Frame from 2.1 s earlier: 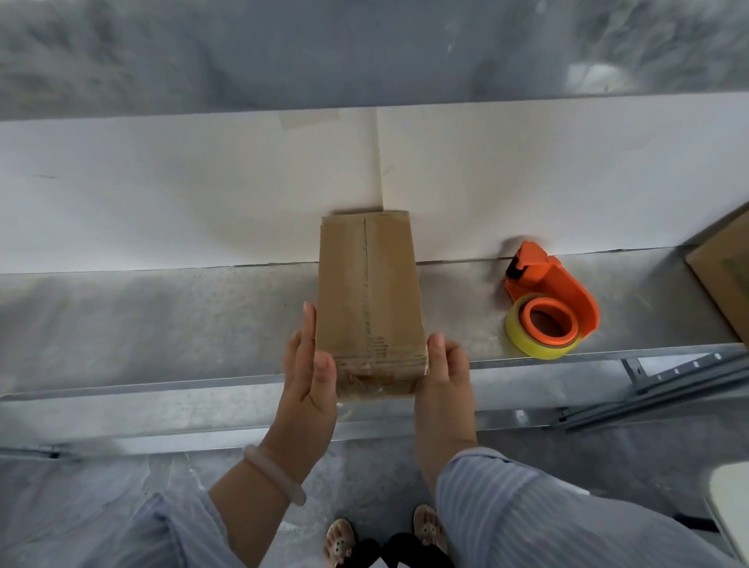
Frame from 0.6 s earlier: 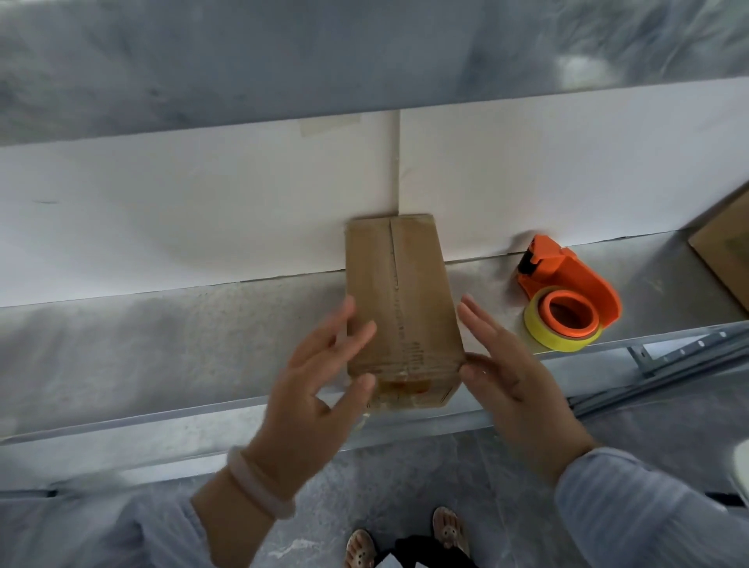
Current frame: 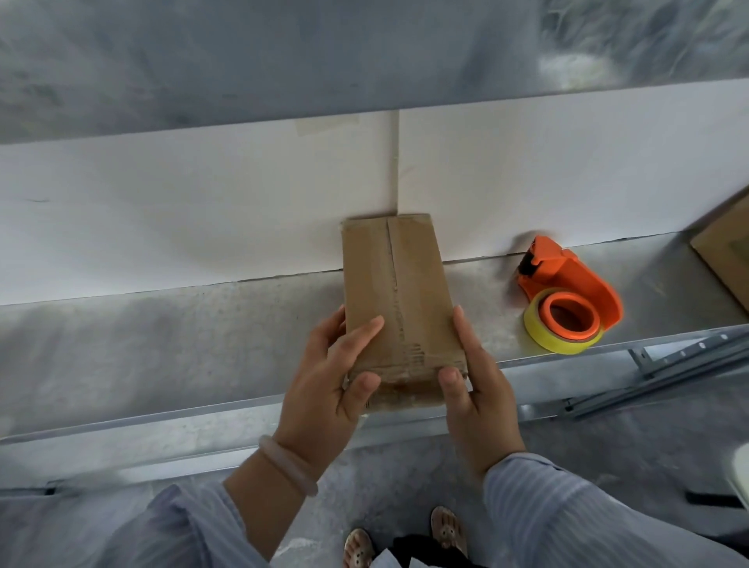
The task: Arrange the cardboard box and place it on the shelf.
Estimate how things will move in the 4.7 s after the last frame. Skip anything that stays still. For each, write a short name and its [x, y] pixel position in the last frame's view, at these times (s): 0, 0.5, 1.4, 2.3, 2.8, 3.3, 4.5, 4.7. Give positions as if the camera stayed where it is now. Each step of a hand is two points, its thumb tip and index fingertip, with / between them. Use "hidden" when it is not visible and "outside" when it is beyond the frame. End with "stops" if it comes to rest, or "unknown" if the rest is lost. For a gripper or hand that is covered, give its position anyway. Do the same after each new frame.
taped brown cardboard box with barcode: [400, 309] [400, 303] [397, 306] [410, 328] [408, 323] [398, 328] [397, 321] [396, 321]
left hand: [371, 363]/[374, 313] [402, 356]/[351, 298] [391, 381]/[398, 360] [470, 434]/[476, 399] [327, 315]/[311, 287] [316, 303]/[302, 265] [364, 292]/[321, 236] [359, 284]/[317, 246]
right hand: [450, 357]/[465, 303] [422, 348]/[448, 302] [434, 372]/[421, 347] [513, 324]/[480, 320] [490, 277]/[495, 249] [455, 278]/[459, 239] [418, 291]/[432, 247] [422, 285]/[434, 240]

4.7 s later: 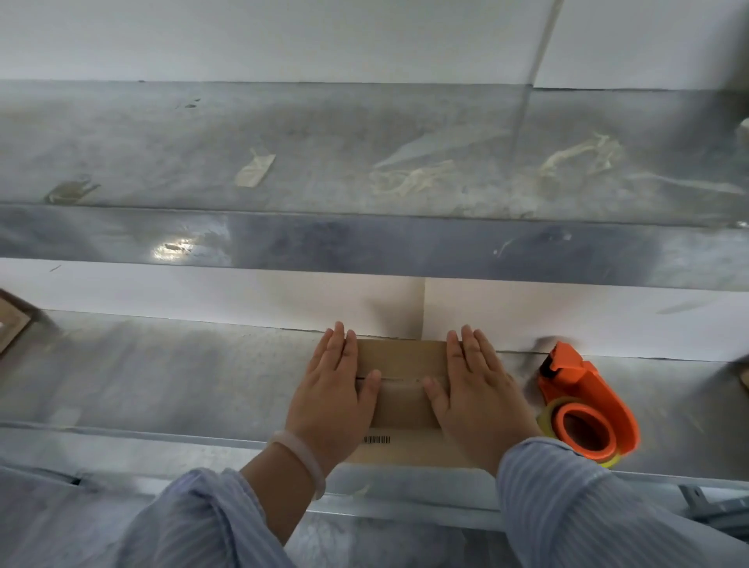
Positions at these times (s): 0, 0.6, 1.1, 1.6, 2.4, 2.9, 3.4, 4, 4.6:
taped brown cardboard box with barcode: [404, 402] [409, 403] [421, 411] [430, 430] [119, 502] outside outside outside outside
left hand: [375, 362]/[348, 320] [338, 349]/[347, 337] [373, 385]/[340, 332] [381, 475]/[337, 343] [134, 567]/[16, 497] outside outside outside outside
right hand: [429, 375]/[453, 332] [462, 362]/[493, 328] [485, 362]/[489, 342] [489, 357]/[485, 338] [252, 392]/[253, 347] outside outside outside outside/[22, 344]

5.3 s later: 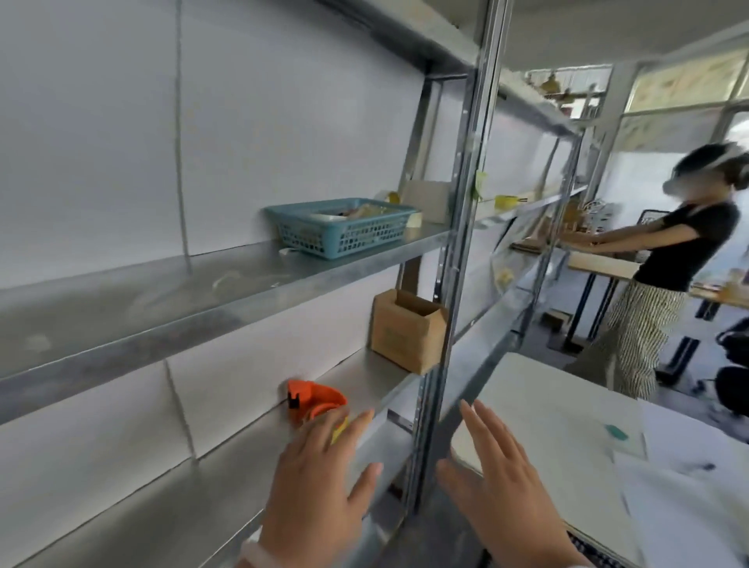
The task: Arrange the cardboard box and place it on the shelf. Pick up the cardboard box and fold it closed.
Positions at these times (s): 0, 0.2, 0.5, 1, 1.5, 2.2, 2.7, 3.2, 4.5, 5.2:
brown cardboard box with green print: [408, 330] [408, 330] [408, 330] [408, 330] [411, 322] [383, 338] stops
left hand: [376, 472]/[370, 422] [412, 417]/[403, 382] [406, 354]/[399, 329] [406, 329]/[401, 316] [405, 334]/[396, 317] [373, 353]/[350, 329] [370, 357]/[349, 332] [372, 346]/[370, 360] [361, 352]/[350, 354] [349, 359]/[340, 349]
right hand: [439, 453]/[468, 387] [466, 415]/[493, 366] [439, 370]/[456, 339] [422, 327]/[433, 310] [420, 334]/[417, 332] [409, 352]/[399, 334] [406, 350]/[405, 336] [401, 339]/[395, 327] [379, 350]/[365, 343] [379, 342]/[368, 345]

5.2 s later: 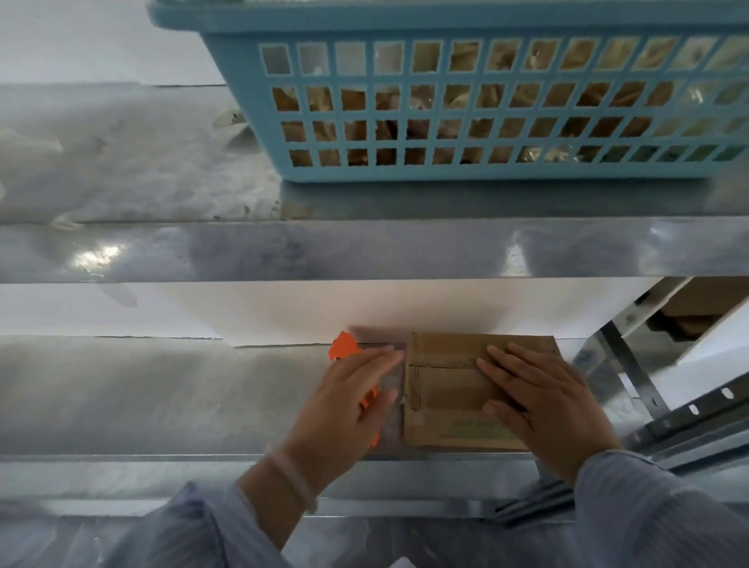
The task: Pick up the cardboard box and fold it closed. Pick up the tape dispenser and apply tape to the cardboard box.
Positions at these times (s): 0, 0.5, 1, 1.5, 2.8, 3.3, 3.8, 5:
orange tape dispenser with yellowish tape roll: [357, 375] [357, 375] [357, 375] [316, 414] [344, 403] [405, 465] hidden [662, 484]
left hand: [392, 384]/[399, 351] [438, 387]/[448, 360] [331, 410]/[313, 384] [321, 429]/[335, 419] [339, 401]/[352, 380] [379, 364]/[392, 360] [398, 346]/[432, 354] [373, 318]/[387, 307]
right hand: [487, 389]/[483, 365] [476, 399]/[492, 370] [463, 389]/[465, 338] [382, 424]/[374, 449] [371, 386]/[398, 324] [466, 454]/[445, 389] [489, 567]/[466, 522] [645, 507]/[631, 476]

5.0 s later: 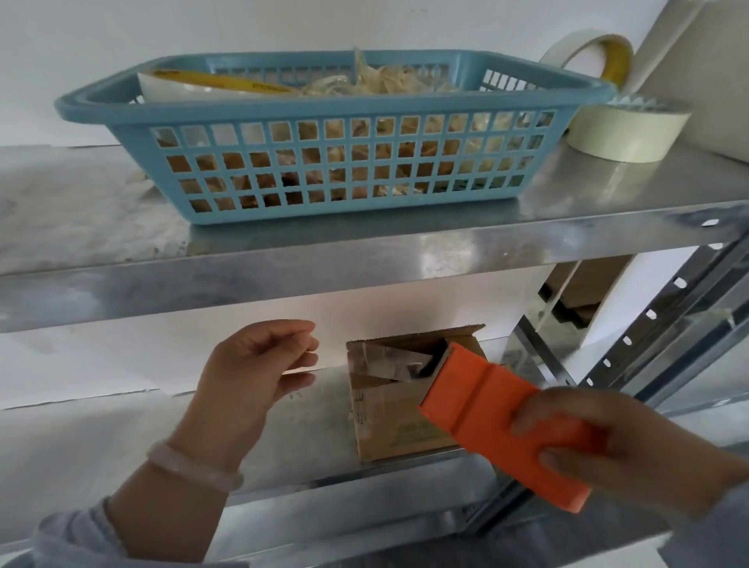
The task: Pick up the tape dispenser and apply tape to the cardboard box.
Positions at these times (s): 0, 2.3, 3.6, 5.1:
brown cardboard box with green print: [404, 398] [404, 398] [360, 431] [356, 427]
orange tape dispenser with yellowish tape roll: [506, 422] [528, 369] [380, 366] [372, 380]
left hand: [301, 338]/[311, 326] [446, 460]/[458, 415] [350, 404]/[355, 385] [288, 339]/[260, 313]
right hand: [534, 460]/[515, 433] [509, 417]/[505, 374] [395, 381]/[377, 349] [370, 384]/[347, 365]

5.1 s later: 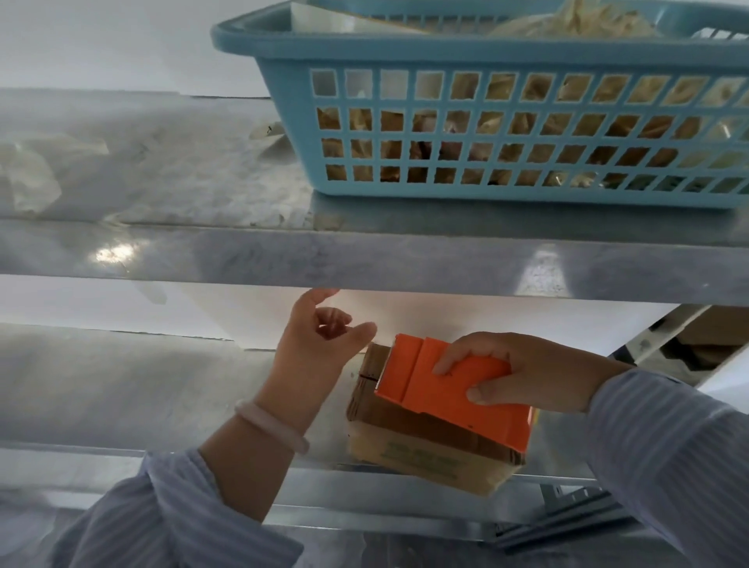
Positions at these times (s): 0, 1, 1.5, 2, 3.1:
left hand: [370, 324]/[344, 291] [307, 373]/[305, 356] [358, 396]/[356, 382] [338, 371]/[347, 372] [380, 356]/[397, 350]

